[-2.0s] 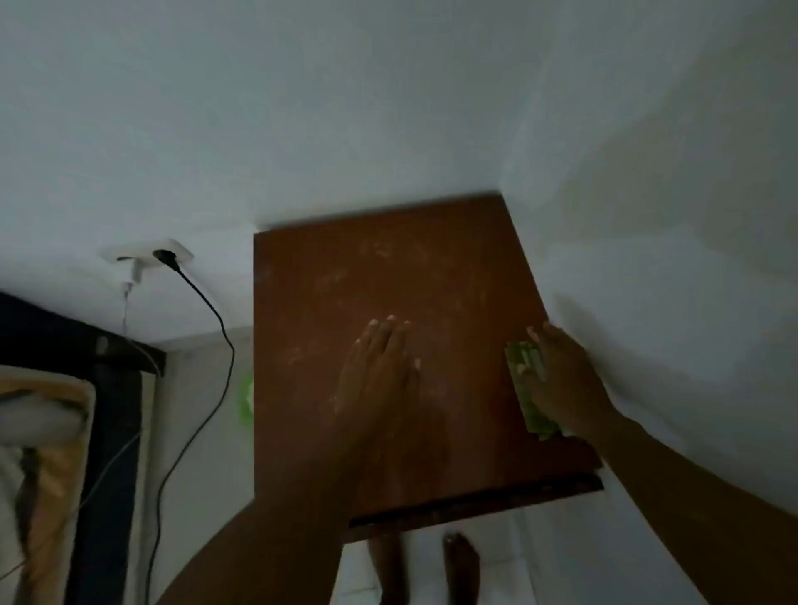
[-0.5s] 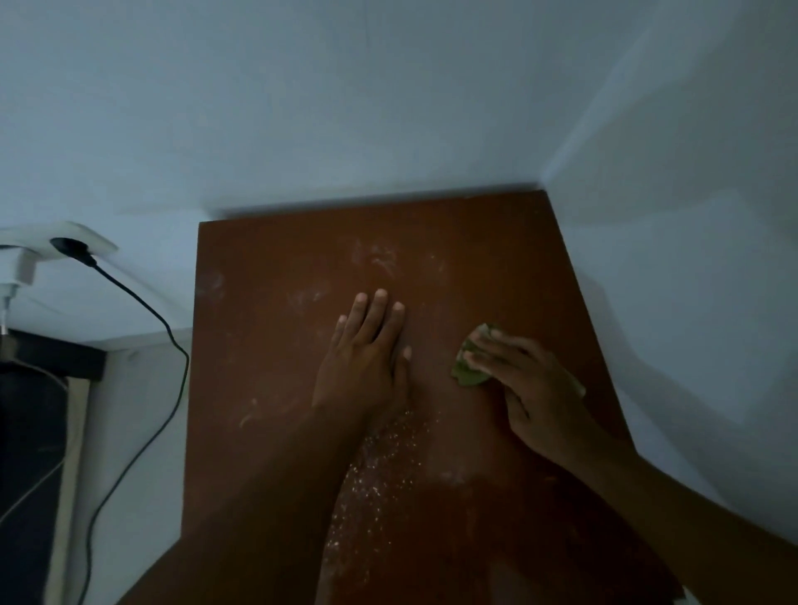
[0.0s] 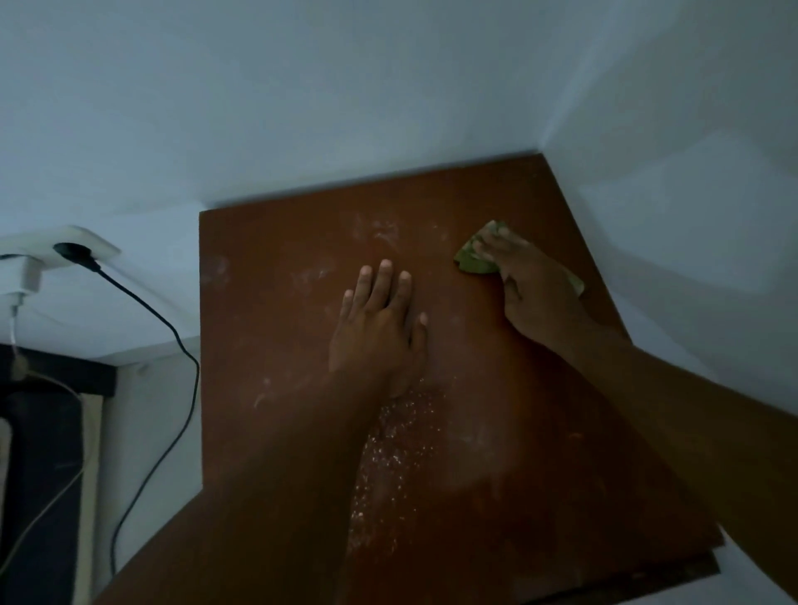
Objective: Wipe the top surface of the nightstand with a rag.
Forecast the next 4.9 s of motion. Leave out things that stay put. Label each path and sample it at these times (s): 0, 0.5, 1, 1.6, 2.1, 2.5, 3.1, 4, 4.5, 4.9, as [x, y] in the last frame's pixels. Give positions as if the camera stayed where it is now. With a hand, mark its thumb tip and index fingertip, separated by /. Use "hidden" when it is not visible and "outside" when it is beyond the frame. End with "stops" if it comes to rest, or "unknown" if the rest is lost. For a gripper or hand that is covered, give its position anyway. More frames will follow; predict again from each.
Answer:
green rag: [483, 251] [552, 308] [572, 367] [472, 199] [386, 375] [407, 199] [352, 199] [279, 264] [205, 239] [205, 328]
left hand: [422, 312]/[403, 269] [452, 389]/[434, 333] [436, 465]/[408, 404] [360, 375]/[346, 328] [345, 367]/[339, 322] [348, 373]/[339, 321] [290, 422]/[277, 377] [252, 456]/[252, 400] [223, 503]/[226, 436] [221, 514]/[228, 434]
right hand: [515, 279]/[483, 245] [584, 331]/[564, 293] [606, 399]/[585, 362] [496, 222]/[484, 194] [425, 389]/[387, 363] [435, 225]/[417, 201] [378, 220]/[356, 198] [314, 275]/[288, 261] [242, 253]/[214, 226] [248, 335]/[199, 324]

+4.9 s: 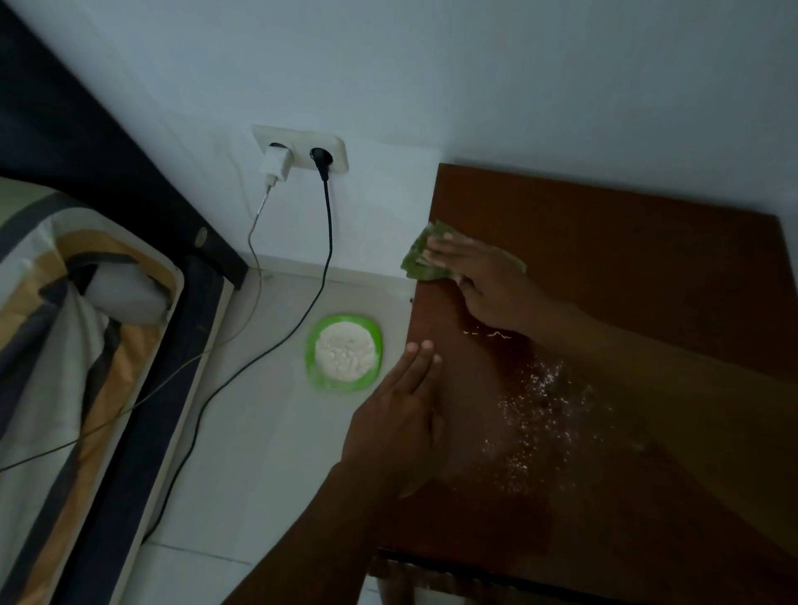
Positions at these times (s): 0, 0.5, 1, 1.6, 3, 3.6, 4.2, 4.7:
green rag: [430, 256] [516, 262] [631, 309] [555, 401] [491, 417] [473, 441] [578, 395] [566, 346]
left hand: [437, 406]/[441, 347] [438, 412]/[441, 349] [443, 410]/[440, 349] [450, 410]/[443, 348] [462, 465]/[452, 388] [415, 501]/[430, 425] [472, 444]/[471, 379] [502, 409]/[503, 356]
right hand: [462, 275]/[427, 251] [552, 282]/[521, 255] [644, 337]/[637, 297] [584, 435]/[574, 384] [504, 447]/[487, 398] [489, 469]/[486, 416] [602, 414]/[592, 364] [579, 383]/[571, 339]

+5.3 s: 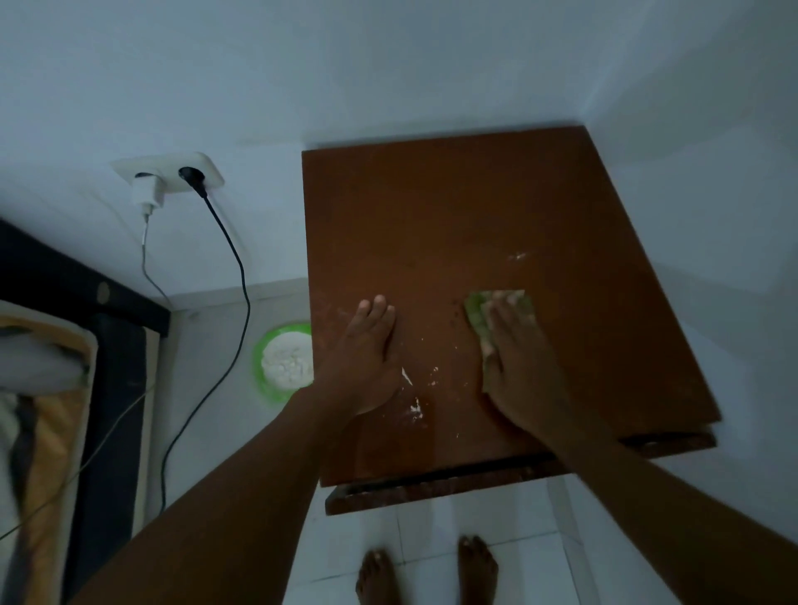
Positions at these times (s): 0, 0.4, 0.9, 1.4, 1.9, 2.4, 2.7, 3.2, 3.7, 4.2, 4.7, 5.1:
green rag: [487, 314] [466, 348] [426, 352] [476, 257] [523, 286] [429, 356] [624, 348] [460, 385] [441, 375] [601, 246] [488, 278] [449, 326]
left hand: [396, 340]/[391, 296] [359, 418]/[358, 356] [356, 416]/[354, 355] [375, 370]/[367, 325] [374, 365]/[369, 320] [369, 376]/[365, 326] [380, 412]/[373, 354] [358, 420]/[362, 358] [379, 378]/[375, 329] [432, 339]/[421, 298] [427, 348]/[424, 298] [411, 354]/[420, 303]
right hand: [493, 344]/[487, 302] [483, 386]/[474, 336] [440, 376]/[433, 331] [495, 294]/[476, 253] [539, 315]/[536, 267] [439, 389]/[426, 352] [634, 393]/[641, 349] [459, 419]/[458, 384] [443, 422]/[444, 379] [615, 264]/[612, 234] [493, 305]/[503, 265] [478, 357]/[458, 312]

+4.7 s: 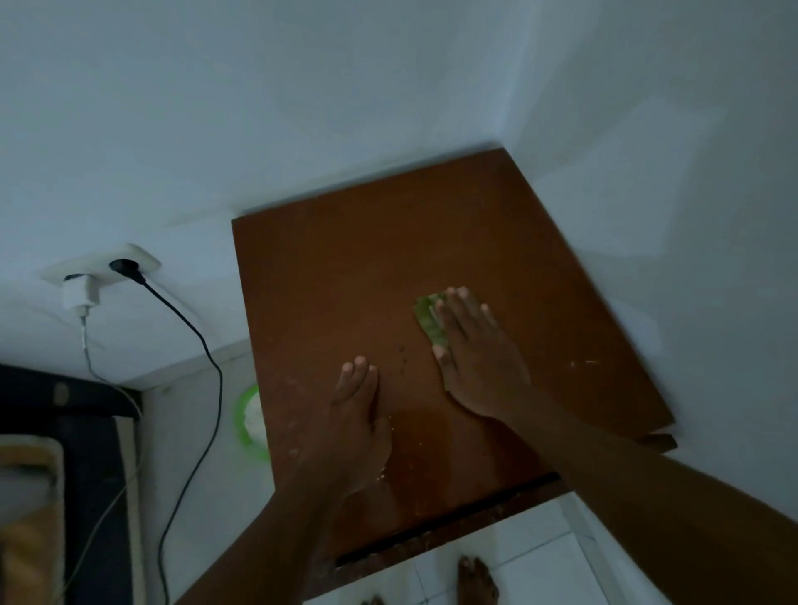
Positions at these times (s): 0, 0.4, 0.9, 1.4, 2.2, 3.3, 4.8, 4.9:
green rag: [433, 317] [402, 374] [533, 336] [355, 419] [388, 370] [282, 397] [270, 580] [302, 513]
left hand: [382, 405]/[371, 353] [368, 414]/[369, 358] [375, 420]/[369, 360] [281, 480]/[279, 419] [313, 555]/[292, 478] [294, 576]/[281, 480] [261, 534]/[276, 455] [247, 532]/[275, 454]
right hand: [442, 343]/[445, 301] [436, 399]/[408, 360] [547, 375]/[542, 330] [372, 454]/[361, 409] [410, 398]/[393, 359] [305, 421]/[283, 398] outside/[270, 567] [338, 545]/[307, 501]

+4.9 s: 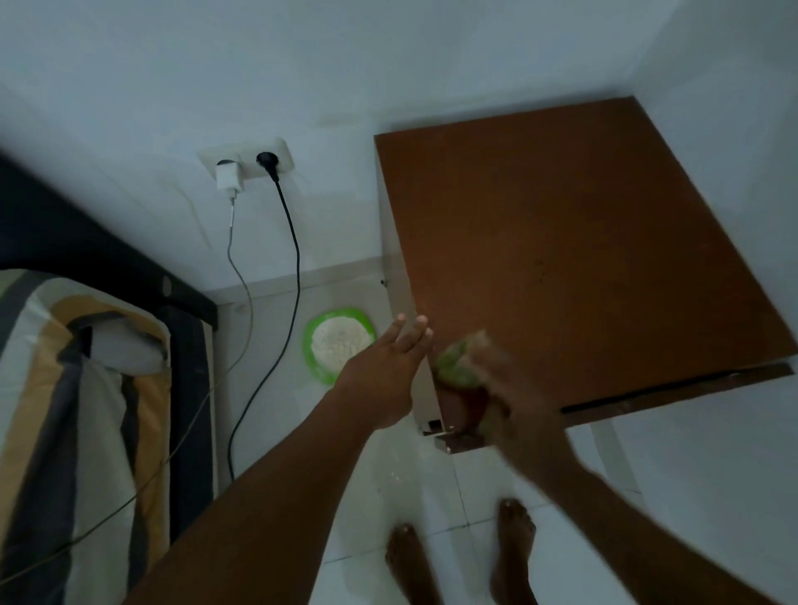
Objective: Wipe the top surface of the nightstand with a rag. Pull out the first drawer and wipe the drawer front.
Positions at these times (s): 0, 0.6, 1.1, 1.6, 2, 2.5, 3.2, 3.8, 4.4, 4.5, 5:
green rag: [460, 364] [436, 373] [435, 402] [460, 404] [576, 272] [461, 311] [449, 331] [472, 412] [499, 405] [511, 423] [572, 399]
left hand: [399, 381]/[429, 319] [399, 380]/[431, 320] [410, 389]/[429, 322] [432, 405]/[437, 338] [441, 410]/[434, 349] [431, 413]/[430, 349] [414, 396]/[423, 332] [421, 402]/[423, 333] [444, 453]/[452, 391] [458, 470]/[464, 405] [483, 488]/[483, 433]
right hand: [491, 393]/[467, 354] [473, 408]/[446, 366] [464, 442]/[437, 396] [483, 442]/[457, 399] [592, 297]/[591, 253] [483, 338]/[467, 296] [468, 350]/[447, 329] [502, 453]/[474, 410] [527, 440]/[499, 403] [546, 453]/[515, 416] [593, 432]/[581, 390]

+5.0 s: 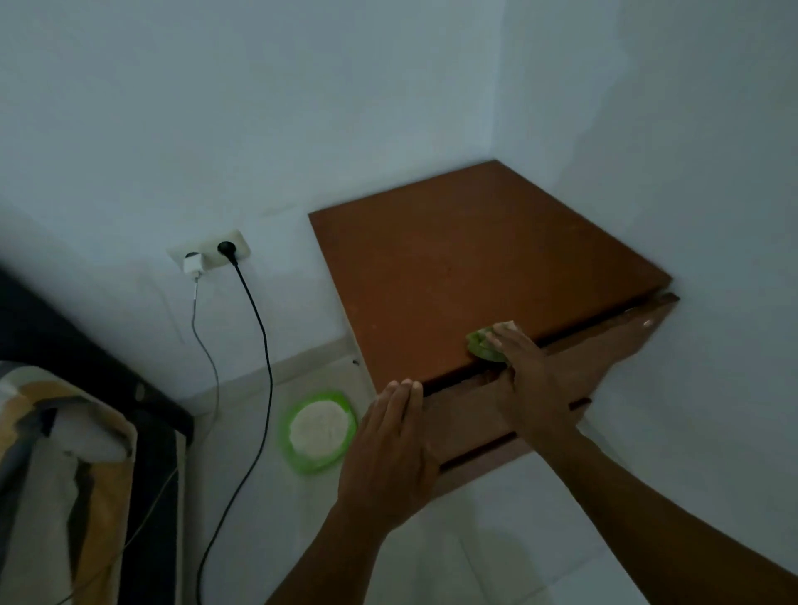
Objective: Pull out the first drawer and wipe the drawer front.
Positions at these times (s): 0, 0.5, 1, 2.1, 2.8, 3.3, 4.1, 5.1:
green rag: [486, 346] [479, 341] [479, 340] [488, 363] [404, 436] [465, 392] [556, 354] [656, 301]
wooden drawer with a lock: [561, 371] [561, 371] [555, 361] [577, 376] [549, 382] [558, 374] stops
left hand: [425, 446]/[414, 393] [432, 441]/[413, 391] [453, 441]/[422, 389] [452, 447]/[417, 395] [413, 449]/[395, 441] [424, 449]/[404, 412] [473, 441]/[478, 378] [526, 426]/[547, 356]
right hand: [510, 366]/[493, 339] [495, 357]/[484, 326] [495, 360]/[483, 328] [511, 384]/[494, 348] [438, 445]/[401, 420] [494, 409]/[468, 380] [582, 376]/[564, 343] [669, 330]/[660, 296]

